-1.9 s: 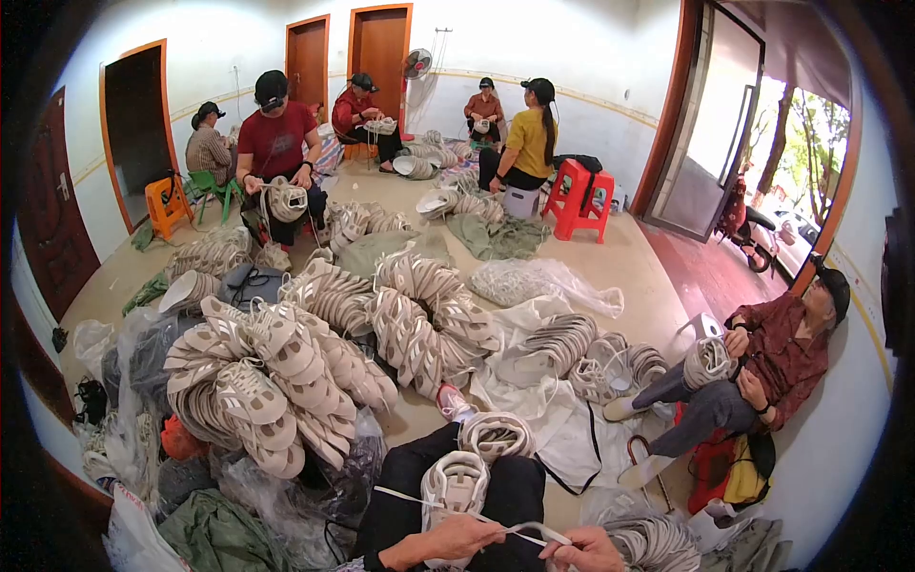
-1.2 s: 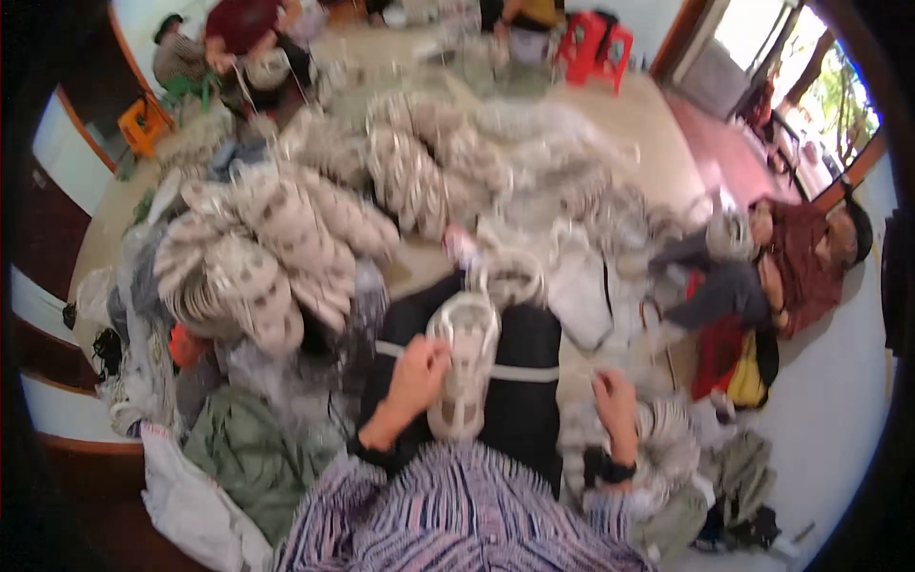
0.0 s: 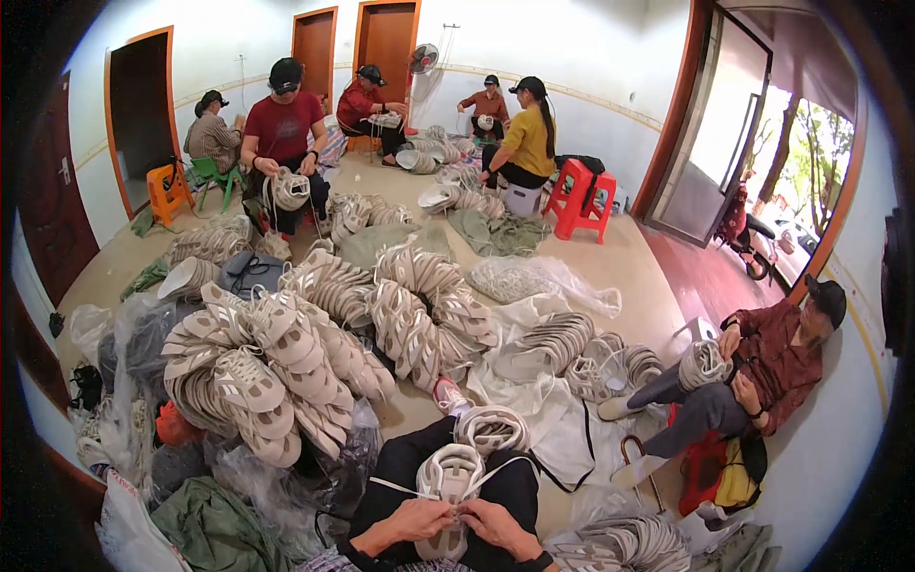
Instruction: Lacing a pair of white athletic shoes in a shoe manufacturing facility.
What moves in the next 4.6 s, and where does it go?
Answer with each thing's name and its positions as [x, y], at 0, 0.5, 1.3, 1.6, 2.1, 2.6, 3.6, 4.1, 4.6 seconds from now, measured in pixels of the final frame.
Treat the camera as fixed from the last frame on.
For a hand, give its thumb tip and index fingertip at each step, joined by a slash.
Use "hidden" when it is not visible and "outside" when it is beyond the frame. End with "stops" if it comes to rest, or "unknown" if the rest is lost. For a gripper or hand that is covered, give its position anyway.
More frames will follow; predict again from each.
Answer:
white flat shoelace: [450, 502] [465, 498] [460, 510] [450, 513] [488, 556] [447, 514] [449, 512] stops
left hand: [453, 520]/[446, 515] [471, 513]/[456, 508] [474, 514]/[455, 520] [469, 538]/[462, 539] outside outside [443, 508]/[438, 511] [449, 515]/[434, 483] [450, 523]/[428, 491]
right hand: [465, 517]/[462, 509] [449, 535]/[449, 529] [445, 568]/[447, 566] [474, 516]/[466, 517] [503, 527]/[513, 538] [504, 515]/[503, 507] [454, 518]/[457, 515] [463, 525]/[464, 526] [459, 532]/[461, 530]

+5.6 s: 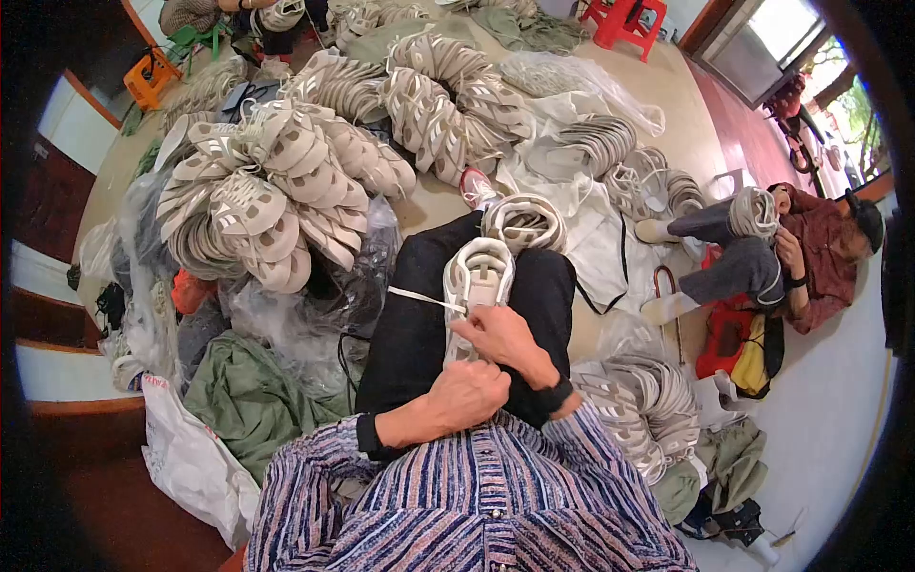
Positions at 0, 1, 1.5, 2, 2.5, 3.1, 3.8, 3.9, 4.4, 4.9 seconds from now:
white and beige athletic shoe upper: [476, 300] [473, 303] [476, 314] [476, 310] [475, 323] [476, 321] [475, 316] stops
white flat shoelace: [452, 307] [479, 337] [471, 338] stops
left hand: [499, 392]/[487, 391] [521, 429]/[518, 423] [467, 290]/[475, 270] [465, 289]/[468, 274] [465, 303]/[464, 275] [465, 303]/[468, 260] [460, 298]/[475, 259] [457, 299]/[474, 260] [474, 287]/[475, 263] [469, 291]/[461, 269]
right hand: [465, 323]/[476, 324] [523, 376]/[517, 373] [503, 283]/[499, 265] [501, 284]/[498, 270] [471, 303]/[471, 283] [468, 294]/[466, 272] [477, 279]/[479, 268] [474, 279]/[474, 266] [490, 282]/[495, 269] [487, 286]/[492, 274]

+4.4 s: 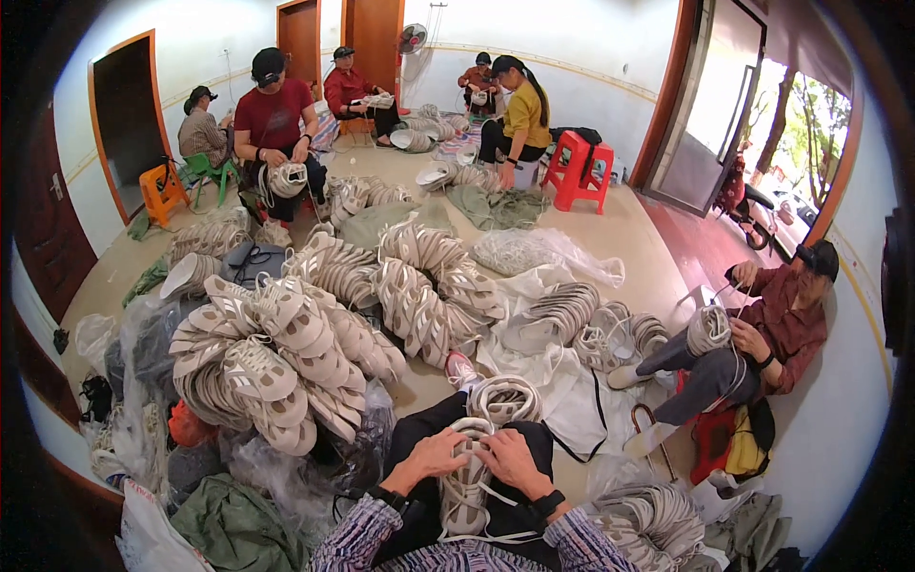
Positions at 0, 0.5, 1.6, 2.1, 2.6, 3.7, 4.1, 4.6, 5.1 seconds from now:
left hand: [468, 457]/[468, 438] [464, 460]/[456, 443] [447, 454]/[443, 441] [446, 450]/[444, 442] [448, 452]/[444, 440] [456, 442]/[456, 432] [441, 457]/[433, 445] [450, 471]/[436, 480] [442, 479]/[440, 487]
right hand: [482, 452]/[485, 441] [480, 455]/[483, 445] [462, 451]/[468, 444] [463, 452]/[469, 444] [463, 453]/[468, 444] [482, 442]/[486, 436] [496, 480]/[498, 469] [484, 493]/[488, 497] [488, 501]/[490, 507]

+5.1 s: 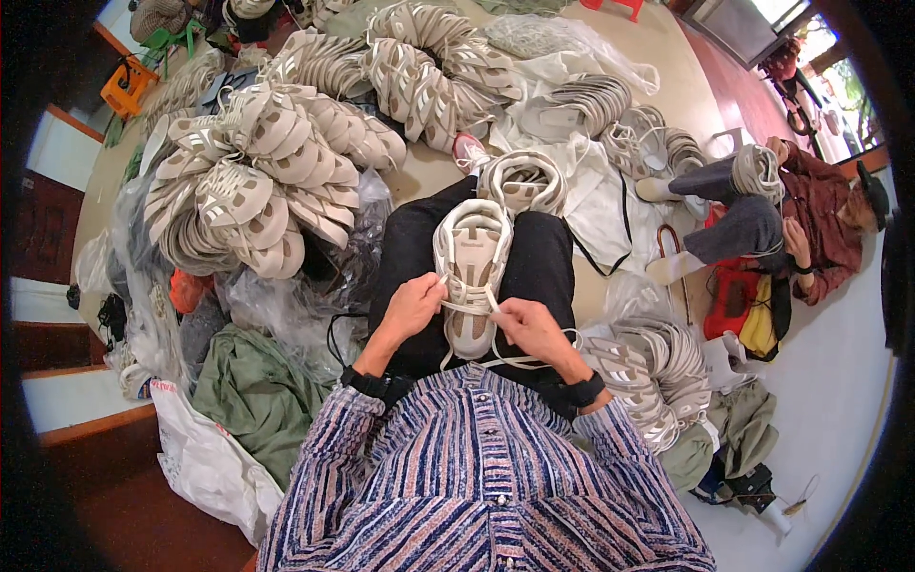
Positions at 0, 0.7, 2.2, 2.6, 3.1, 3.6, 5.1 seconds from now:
white flat shoelace: [470, 300] [436, 308] [491, 279] [489, 280] [470, 278] [486, 276] [488, 285]
left hand: [441, 285]/[440, 296] [418, 338]/[414, 355] [474, 300]/[472, 285] [465, 314]/[473, 301] [384, 226]/[383, 228] [480, 299]/[475, 291] [478, 374]/[466, 364]
right hand: [495, 315]/[498, 322] [457, 290]/[473, 289] [740, 258]/[735, 259] [604, 266]/[614, 243] [504, 295]/[504, 288] [507, 281]/[508, 277] [496, 308]/[489, 298]

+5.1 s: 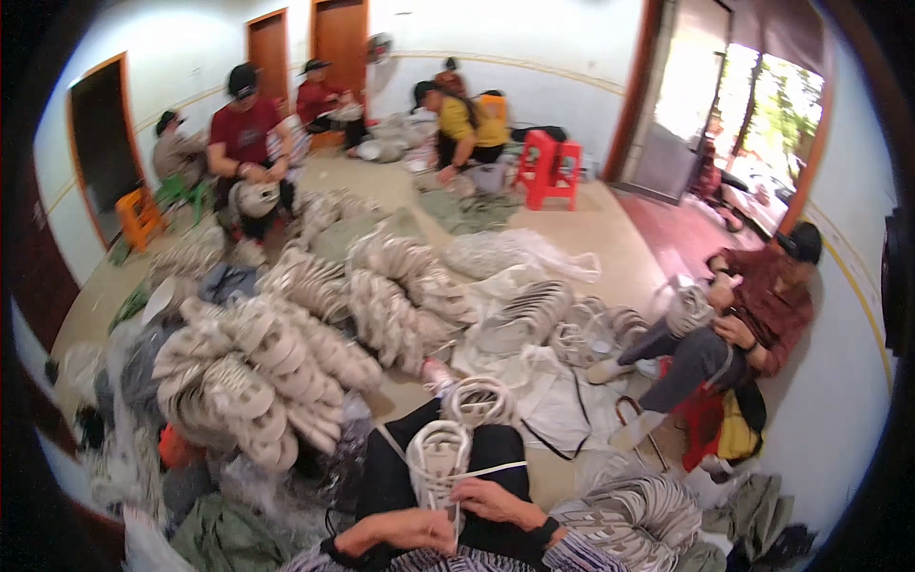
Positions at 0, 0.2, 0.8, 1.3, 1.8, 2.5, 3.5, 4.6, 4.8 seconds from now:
white flat shoelace: [446, 483] [438, 485] [436, 494] [446, 491] [412, 490] [432, 484] [430, 483] [426, 498] [411, 511]
left hand: [447, 547]/[438, 542] [428, 547]/[425, 547] [434, 507]/[442, 521] [376, 516]/[387, 533] [176, 413]/[188, 411] [418, 482]/[410, 494] [396, 487]/[398, 497] [421, 505]/[432, 499] [399, 496]/[403, 499]
right hand: [460, 501]/[453, 494] [449, 504]/[443, 501] [444, 493]/[436, 486] [469, 517]/[475, 523] [437, 493]/[436, 488] [441, 504]/[444, 504] [410, 514]/[420, 511] [422, 522]/[419, 518] [419, 527]/[428, 535]

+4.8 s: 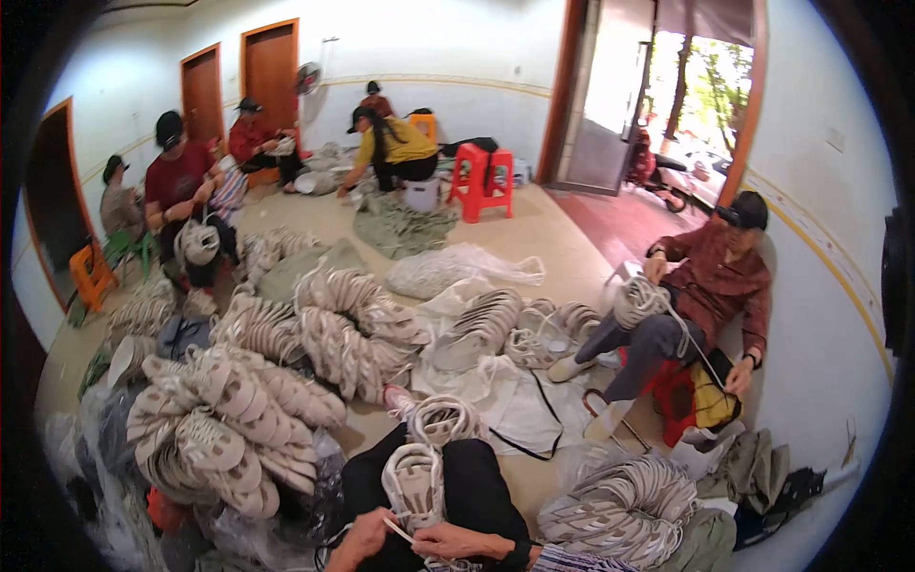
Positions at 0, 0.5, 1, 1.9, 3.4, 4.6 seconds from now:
white flat shoelace: [402, 532] [400, 509] [437, 504] [437, 499] [406, 531] [402, 517]
left hand: [387, 519]/[391, 521] [277, 498]/[264, 482] [433, 515]/[428, 510] [435, 508]/[424, 511] outside [274, 527]/[269, 526]
right hand: [413, 547]/[424, 553] [440, 519]/[444, 520] [489, 458]/[489, 436] [428, 544]/[424, 537] [459, 530]/[463, 532] [421, 512]/[426, 511]

